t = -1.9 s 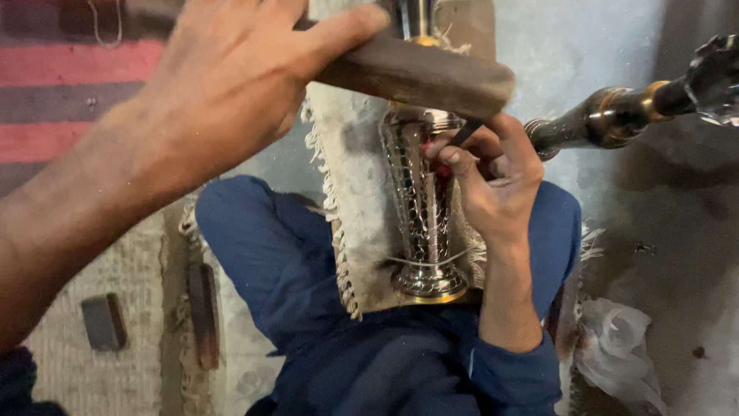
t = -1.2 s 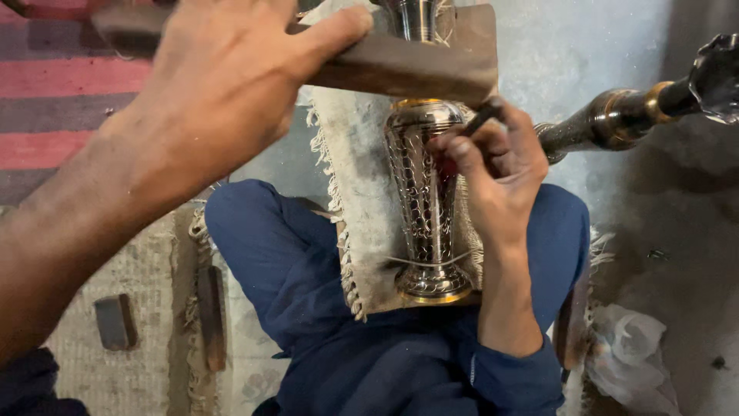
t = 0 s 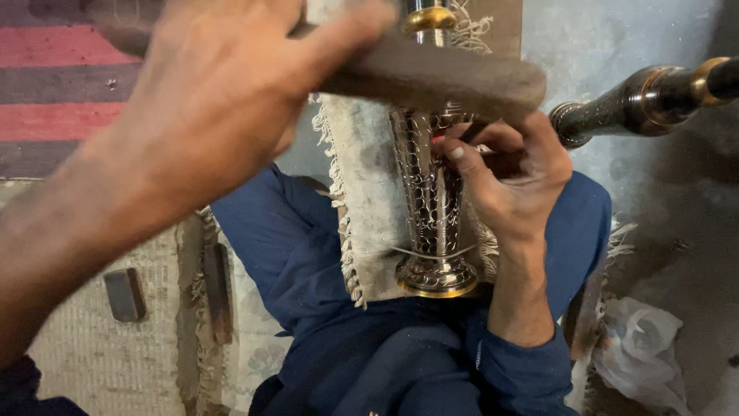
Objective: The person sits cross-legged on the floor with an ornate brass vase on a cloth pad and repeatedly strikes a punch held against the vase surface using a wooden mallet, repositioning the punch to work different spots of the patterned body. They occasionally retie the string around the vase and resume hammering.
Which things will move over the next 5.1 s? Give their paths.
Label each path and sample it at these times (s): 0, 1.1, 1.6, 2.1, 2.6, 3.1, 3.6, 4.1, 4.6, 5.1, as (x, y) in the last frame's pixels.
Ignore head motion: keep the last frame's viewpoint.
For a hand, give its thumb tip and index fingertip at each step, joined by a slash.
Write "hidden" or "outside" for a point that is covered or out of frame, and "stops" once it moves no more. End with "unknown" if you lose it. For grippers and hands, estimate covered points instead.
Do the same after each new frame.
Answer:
wooden mallet stick: (341, 60) (341, 50) (384, 15) (336, 45) (285, 61) (334, 35) (360, 62) (331, 41) (333, 55) (351, 29)
dark metal punch: (469, 134) (467, 139) (468, 134) (459, 126) (470, 134) (460, 135) (459, 138) (455, 140) (451, 141) (449, 141)
left hand: (307, 87)/outside (297, 54)/(358, 5) (296, 63)/outside (287, 59)/outside (335, 130)/(314, 45) (296, 89)/(303, 8) (290, 71)/(363, 10) (301, 86)/outside (297, 89)/(350, 5) (286, 67)/(356, 2)
right hand: (457, 141)/(483, 112) (456, 148)/(475, 113) (447, 151)/(469, 116) (445, 144)/(461, 100) (455, 150)/(475, 106) (445, 149)/(468, 107) (443, 149)/(468, 115) (438, 153)/(458, 117) (436, 154)/(448, 119) (436, 155)/(446, 118)

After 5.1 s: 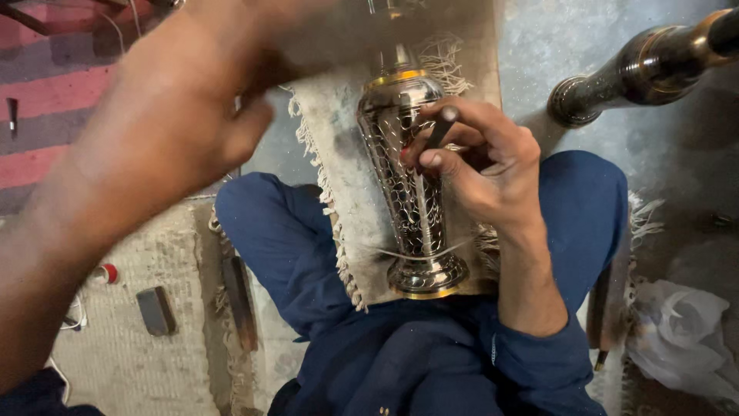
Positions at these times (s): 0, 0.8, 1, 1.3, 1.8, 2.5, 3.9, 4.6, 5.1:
wooden mallet stick: (312, 40) (282, 75) (241, 101) (262, 105) (314, 82) (311, 81) (300, 96) (280, 99) (320, 181)
dark metal punch: (436, 135) (468, 112) (446, 135) (439, 142) (441, 138) (437, 144) (433, 148) (433, 142) (559, 166)
left hand: (257, 85)/(310, 14) (235, 112)/(263, 24) (322, 161)/(289, 95) (327, 171)/(307, 111) (274, 134)/(297, 56) (280, 142)/(291, 34) (250, 116)/(326, 39) (234, 126)/(291, 57) (319, 172)/(323, 188)
right hand: (425, 151)/(430, 113) (446, 127)/(463, 87) (437, 153)/(444, 102) (423, 157)/(434, 113) (427, 153)/(438, 109) (426, 158)/(433, 118) (425, 167)/(434, 113) (426, 159)/(432, 116) (541, 180)/(564, 149)

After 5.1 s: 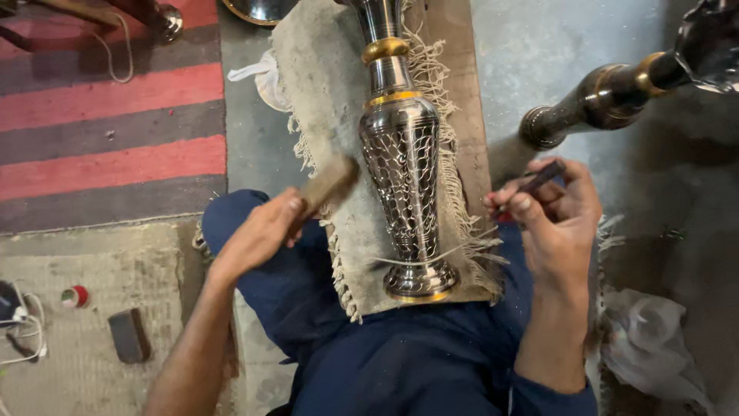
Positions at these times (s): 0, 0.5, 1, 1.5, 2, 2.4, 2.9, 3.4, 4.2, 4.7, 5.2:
wooden mallet stick: (309, 199) (307, 212) (307, 212) (325, 202) (314, 140) (336, 112) (332, 109) (332, 115) (321, 90) (332, 113) (295, 110)
dark metal punch: (533, 184) (557, 211) (548, 187) (465, 155) (463, 152) (464, 151) (460, 157) (455, 163) (452, 161) (455, 160) (443, 156)
engraved metal vase with gold bands: (401, 155) (409, 153) (419, 149) (402, 157) stops
left hand: (309, 190)/(312, 206) (479, 309)/(468, 291) (485, 298)/(499, 294) (312, 217)/(304, 178) (313, 195)/(306, 139) (302, 148)/(322, 58) (295, 142)/(321, 77) (291, 123)/(318, 67) (299, 125)/(327, 69) (290, 128)/(337, 67) (303, 144)/(290, 58)
right hand: (518, 196)/(536, 168) (539, 208)/(563, 177) (529, 190)/(552, 161) (454, 167)/(462, 122) (450, 166)/(465, 129) (448, 166)/(465, 135) (445, 168)/(458, 135) (442, 171)/(457, 138) (442, 172)/(448, 136) (445, 168)/(454, 132) (439, 168)/(434, 136)

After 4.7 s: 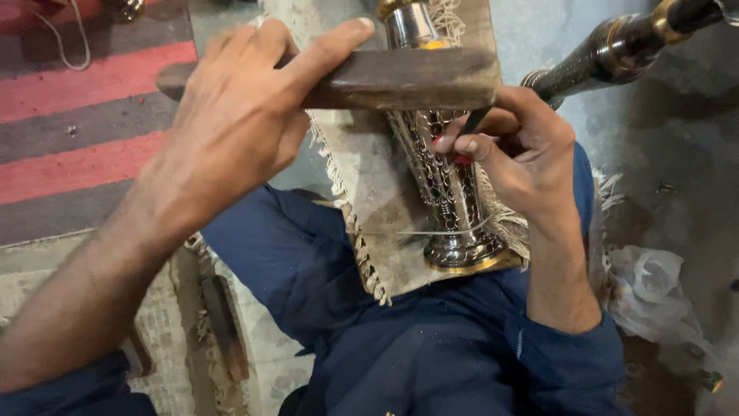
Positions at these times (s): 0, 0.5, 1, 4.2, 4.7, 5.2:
wooden mallet stick: (341, 80) (300, 79) (299, 74) (369, 74) (362, 59) hidden
dark metal punch: (471, 125) (459, 121) (516, 82) (484, 142) (484, 130) (479, 126)
left hand: (293, 101)/(351, 22) (309, 118)/(295, 15) (266, 124)/(281, 36) (311, 67)/(369, 33) (308, 108)/(326, 37) unknown
right hand: (460, 134)/(469, 94) (454, 135)/(449, 100) (505, 94)/(524, 50) (468, 152)/(488, 125) (467, 144)/(488, 110) (464, 145)/(479, 109)

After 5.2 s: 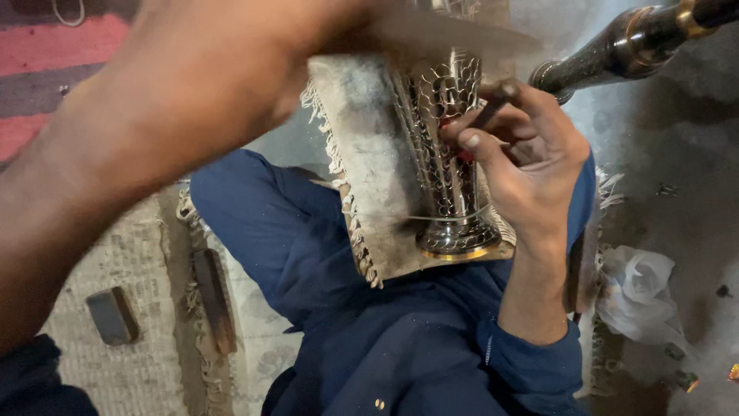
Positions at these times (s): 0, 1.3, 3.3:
wooden mallet stick: hidden (309, 162) (420, 26)
dark metal punch: (485, 113) (579, 106) (528, 109)
engraved metal vase with gold bands: (438, 92) (458, 74) (438, 92)
right hand: (469, 132)/(487, 95) (560, 107)/(568, 102) (499, 112)/(543, 93)

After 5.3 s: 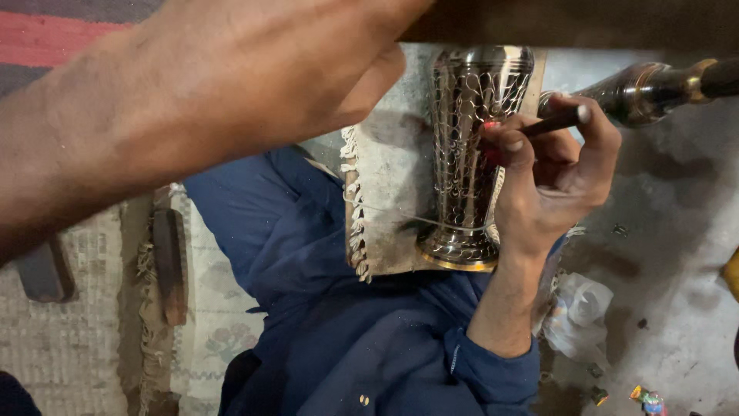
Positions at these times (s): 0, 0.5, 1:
dark metal punch: (540, 127) (541, 125) (569, 127)
right hand: (518, 130)/(577, 104) (518, 127)/(565, 113) (546, 130)/(586, 105)

